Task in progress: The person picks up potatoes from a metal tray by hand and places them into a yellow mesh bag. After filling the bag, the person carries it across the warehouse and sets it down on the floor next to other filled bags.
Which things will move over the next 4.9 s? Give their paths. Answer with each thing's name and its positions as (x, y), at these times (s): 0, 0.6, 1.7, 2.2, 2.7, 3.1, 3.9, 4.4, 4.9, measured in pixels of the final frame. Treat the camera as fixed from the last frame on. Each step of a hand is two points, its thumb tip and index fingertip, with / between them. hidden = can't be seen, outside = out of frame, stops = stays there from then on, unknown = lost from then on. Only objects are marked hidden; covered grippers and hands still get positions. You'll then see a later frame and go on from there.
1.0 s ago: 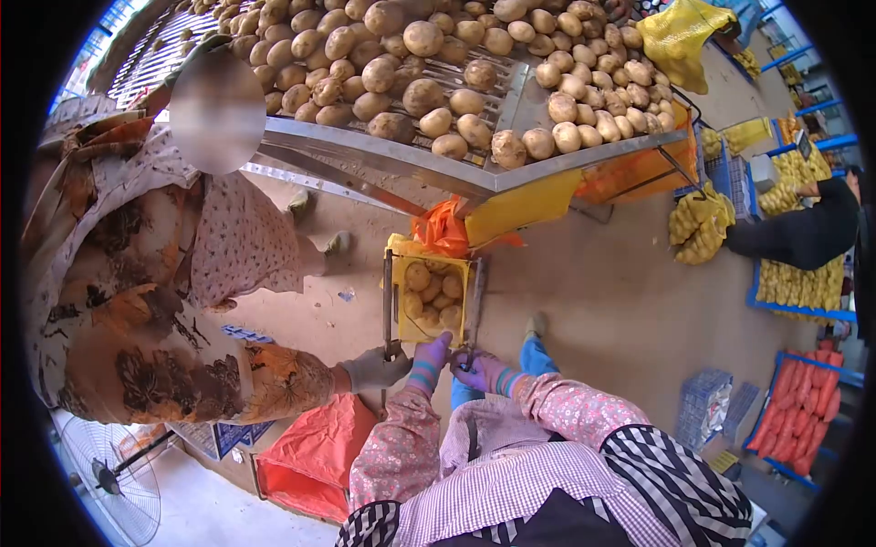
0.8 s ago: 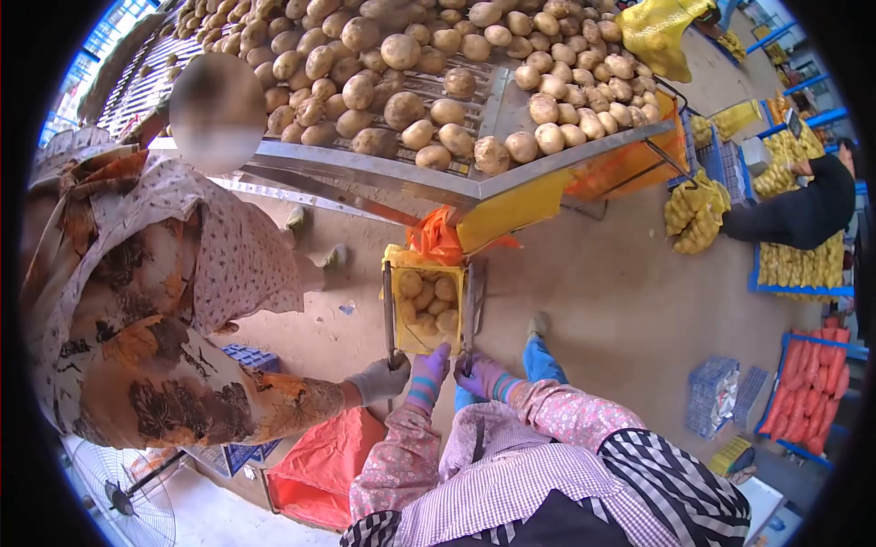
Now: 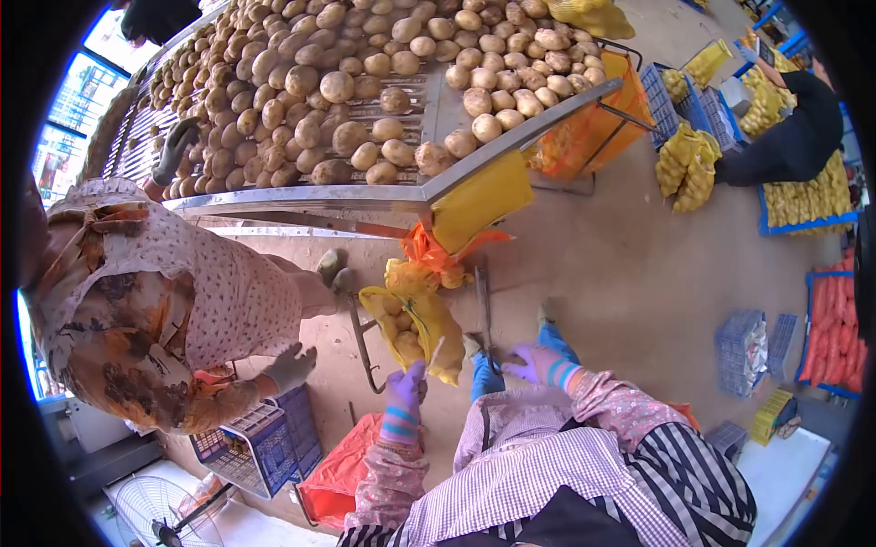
yellow mesh bag of potatoes: (415, 328) (433, 354) hidden (630, 185) (727, 211) (738, 226) (719, 185) (712, 169) (712, 169)
left hand: (416, 360)/(413, 380) (425, 418)/(429, 440) (638, 190)/(639, 202) (663, 199)/(666, 207) (758, 203)/(757, 206) (781, 206)/(774, 204) (738, 164)/(731, 161) (717, 158)/(709, 161) (721, 207)/(714, 212)
right hand: (505, 367)/(511, 356) (605, 345)/(607, 343) (717, 214)/(712, 218) (746, 256)/(741, 264) (765, 215)/(759, 226) (755, 249)/(750, 256) (739, 193)/(735, 200) (737, 208)/(733, 214) (746, 264)/(744, 262)

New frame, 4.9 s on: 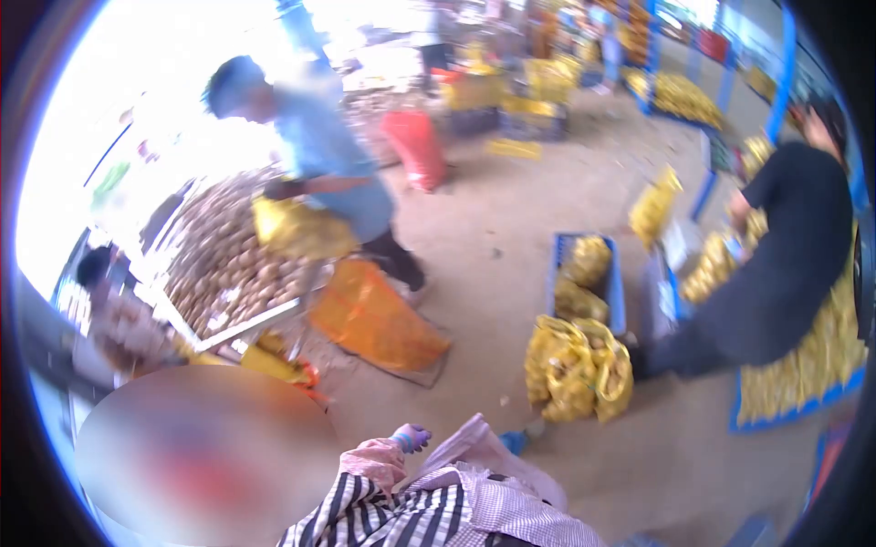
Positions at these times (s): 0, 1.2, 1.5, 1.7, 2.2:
left hand: (431, 434)/(429, 438) (274, 484)/(274, 484) (265, 461)/(265, 464) (259, 450)/(264, 452) (220, 383)/(227, 385)
right hand: (566, 507)/(570, 503) (362, 389)/(366, 392) (298, 351)/(300, 354) (259, 328)/(261, 328) (244, 269)/(241, 259)

